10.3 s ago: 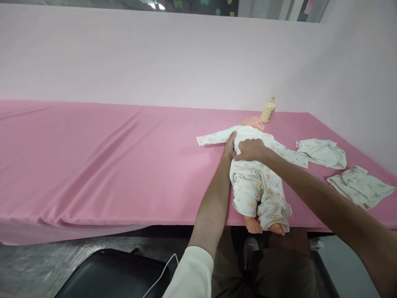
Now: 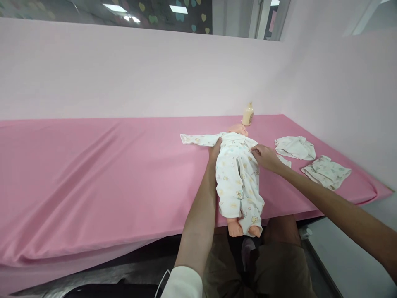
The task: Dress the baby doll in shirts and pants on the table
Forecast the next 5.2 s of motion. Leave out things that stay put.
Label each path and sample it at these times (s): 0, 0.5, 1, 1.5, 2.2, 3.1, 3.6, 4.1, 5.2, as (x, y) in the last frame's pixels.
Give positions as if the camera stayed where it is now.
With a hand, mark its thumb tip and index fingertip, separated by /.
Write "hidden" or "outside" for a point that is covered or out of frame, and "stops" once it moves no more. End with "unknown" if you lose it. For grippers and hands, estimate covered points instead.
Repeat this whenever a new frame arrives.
white printed baby pants: (238, 182) (239, 181) (239, 182) (239, 181) (238, 181) (239, 182) (238, 183) (240, 183) (244, 190)
right hand: (254, 152)/(251, 154) (259, 154)/(258, 160) (252, 147)/(251, 152) (236, 145)/(235, 149) (247, 150)/(249, 149) (256, 147)/(260, 142) (259, 153)/(258, 151) (262, 165)/(260, 167) (247, 160)/(244, 163)

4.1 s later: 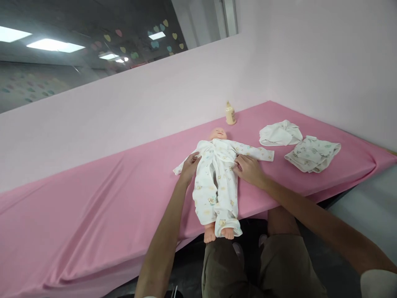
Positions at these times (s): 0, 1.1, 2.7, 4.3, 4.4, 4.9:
baby doll: (216, 170) (216, 170) (217, 173) (223, 175) (222, 175) (219, 175)
left hand: (202, 157)/(200, 153) (201, 174)/(199, 178) (200, 163)/(206, 160) unknown
right hand: (239, 165)/(238, 167) (219, 164)/(218, 168) (231, 156)/(229, 160) (213, 139)/(212, 139) unknown

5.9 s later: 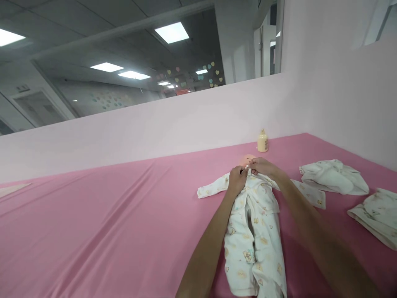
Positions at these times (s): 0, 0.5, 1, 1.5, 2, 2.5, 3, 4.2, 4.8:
left hand: (246, 168)/(247, 175) (242, 168)/(245, 169) (244, 177)/(246, 172) (249, 181)/(250, 178) (248, 181)/(249, 176) (245, 180)/(248, 179) (243, 180)/(244, 181) (248, 189)/(252, 191) (246, 187)/(251, 191)
right hand: (249, 168)/(250, 169) (244, 179)/(247, 173) (249, 175)/(251, 180) (254, 178)/(255, 178) (252, 176)/(255, 181) (251, 178)/(252, 182) (249, 187)/(252, 187) (256, 184)/(255, 191) (254, 186)/(254, 188)

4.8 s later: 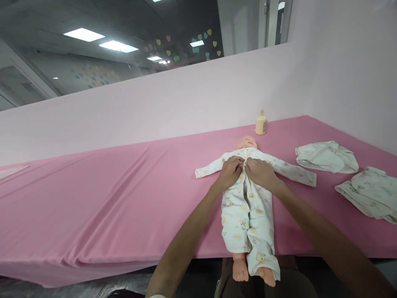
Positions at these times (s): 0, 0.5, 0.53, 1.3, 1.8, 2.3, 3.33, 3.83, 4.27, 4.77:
baby doll: (247, 188) (247, 188) (247, 188) (247, 188) (249, 188) (254, 189) (264, 190) (265, 190) (265, 189) (263, 188)
white printed button-up baby shirt: (246, 160) (253, 156) (257, 155) (264, 162) (261, 161) (262, 161) (276, 165) (278, 165) stops
left hand: (240, 166)/(245, 170) (219, 158)/(223, 158) (215, 158)/(219, 158) (209, 161)/(211, 156) (218, 171)/(220, 160) (216, 173)/(212, 166) (216, 169)/(213, 164) (210, 169)/(211, 172) (208, 168)/(210, 172) (217, 169)/(216, 173)
right hand: (249, 166)/(248, 168) (271, 152)/(270, 157) (276, 151)/(275, 155) (263, 156)/(261, 153) (227, 165)/(223, 161) (230, 165)/(225, 156) (222, 169)/(224, 159) (222, 166)/(225, 157) (224, 161)/(225, 156) (218, 163)/(220, 157)

